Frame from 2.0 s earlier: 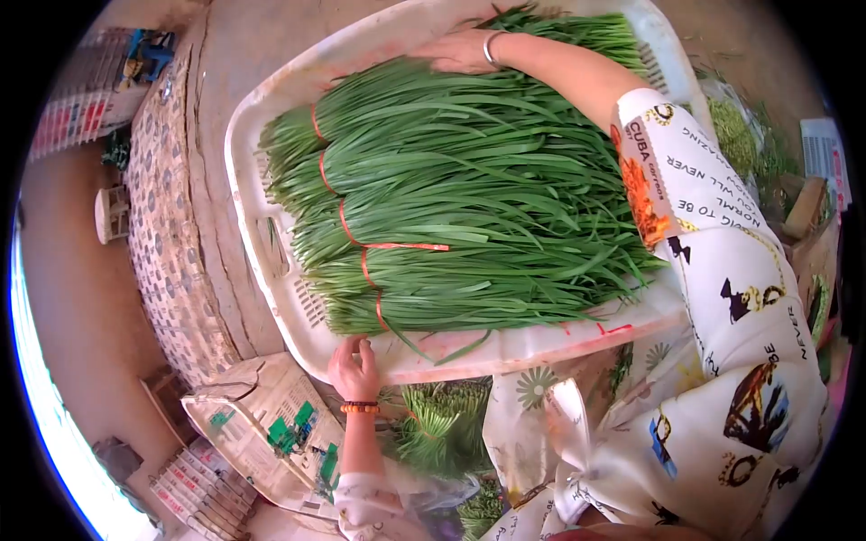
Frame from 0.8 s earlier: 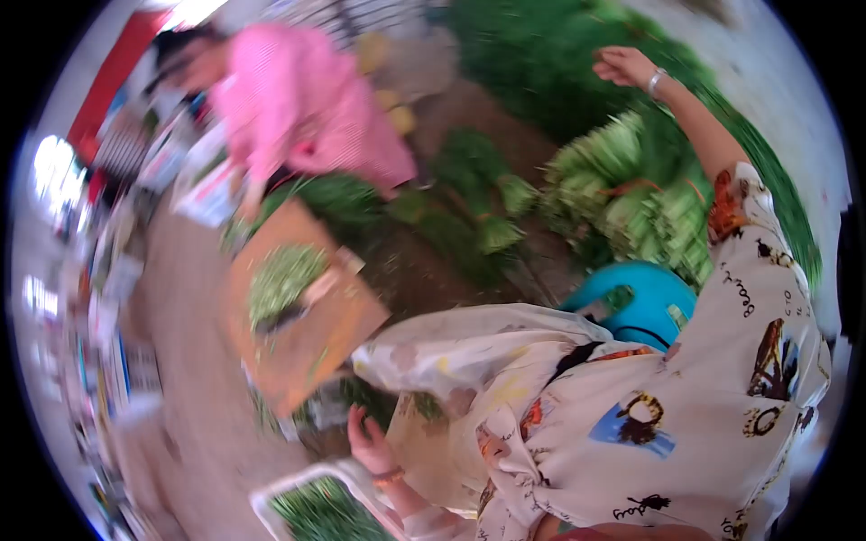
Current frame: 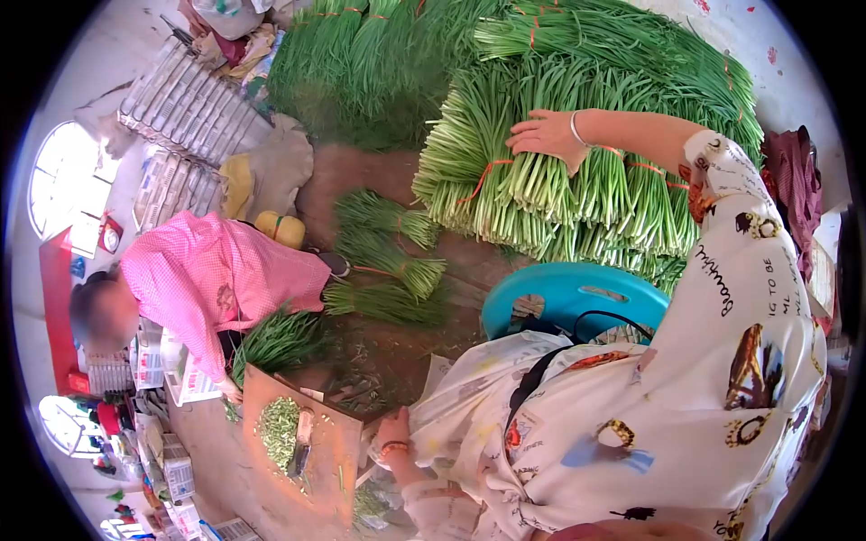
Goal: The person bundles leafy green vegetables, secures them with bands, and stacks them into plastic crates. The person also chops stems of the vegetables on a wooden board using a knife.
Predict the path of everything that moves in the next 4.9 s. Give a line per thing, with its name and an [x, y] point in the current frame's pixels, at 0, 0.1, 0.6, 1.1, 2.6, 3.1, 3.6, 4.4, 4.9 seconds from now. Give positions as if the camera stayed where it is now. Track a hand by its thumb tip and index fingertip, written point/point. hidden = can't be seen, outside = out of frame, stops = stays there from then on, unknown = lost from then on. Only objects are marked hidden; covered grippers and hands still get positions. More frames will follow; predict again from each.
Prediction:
banded bundle of garlic chives: [548, 151] [549, 158] [356, 258] outside outside outside stops
wooden-handled knife: [300, 444] [300, 444] [300, 444] hidden [318, 480] [298, 474] [316, 483] [301, 488] [302, 490]
left hand: [404, 406]/[399, 415] [403, 411]/[398, 419] [401, 380]/[334, 359] outside [316, 519]/[295, 504] [318, 504]/[292, 510] [317, 507]/[296, 510] stops
right hand: [575, 173]/[513, 150] [572, 181]/[517, 156] [341, 329]/[292, 258] outside [329, 487]/[311, 482] [318, 491]/[301, 479] [329, 497]/[315, 485] [315, 497]/[313, 484] [318, 495]/[314, 482]

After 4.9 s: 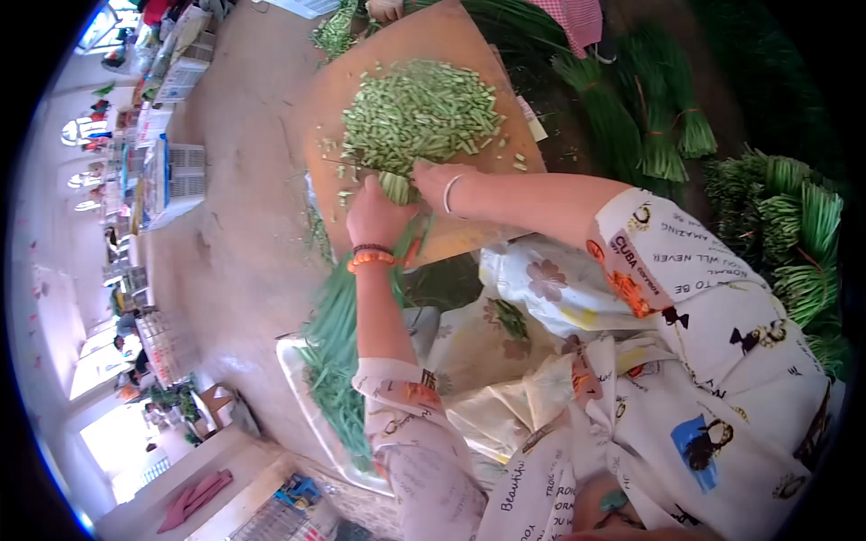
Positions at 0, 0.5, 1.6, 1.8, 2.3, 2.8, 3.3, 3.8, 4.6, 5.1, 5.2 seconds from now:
banded bundle of garlic chives: [346, 281] [367, 324] [424, 474] [431, 469] [431, 457] [423, 447] [432, 441] [433, 427] [429, 414] stops
wooden-handled knife: [386, 170] [435, 163] stops
left hand: [414, 208]/[381, 191] [371, 291]/[320, 266] [429, 491]/[417, 470] [441, 482]/[431, 462] [431, 472]/[424, 453] [433, 463]/[424, 443] [432, 462]/[432, 444] [435, 452]/[433, 431] unknown
right hand: [429, 196]/[436, 177] [470, 223]/[475, 190] [472, 439]/[470, 432] [496, 448]/[493, 443] [526, 412]/[510, 410] [545, 472]/[552, 470] [474, 461]/[453, 476] [464, 451]/[445, 456] [412, 434]/[407, 414] [457, 480]/[461, 469] [486, 492]/[486, 483]

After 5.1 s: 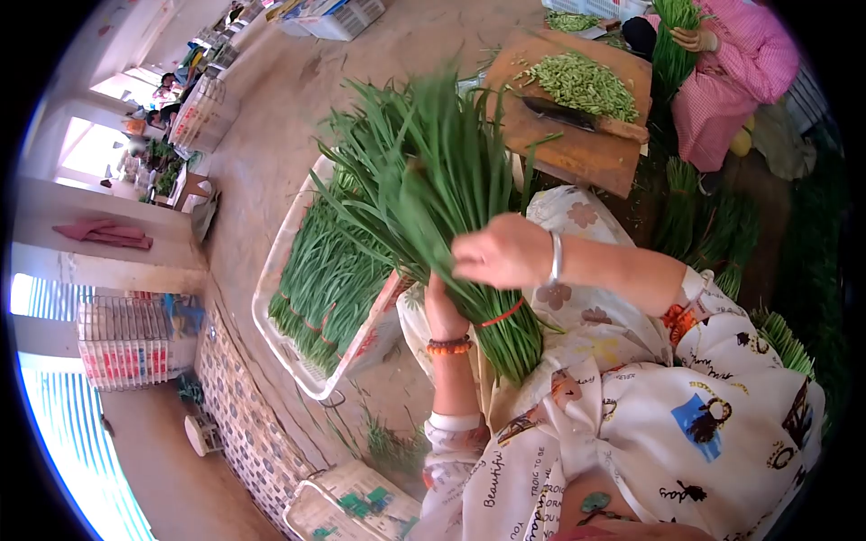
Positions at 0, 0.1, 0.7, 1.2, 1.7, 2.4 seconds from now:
banded bundle of garlic chives: [460, 223] [458, 233] [453, 254] [454, 267] [426, 276] [419, 240]
left hand: [432, 266]/[448, 254] [422, 266]/[443, 259] [420, 267]/[438, 256] [417, 272]/[431, 260] [389, 287]/[404, 273] [408, 245]/[413, 238]
right hand: [459, 272]/[472, 263] [473, 312]/[483, 300] [505, 359]/[512, 349] [531, 377]/[514, 376] [498, 256]/[463, 235] [444, 304]/[438, 268]

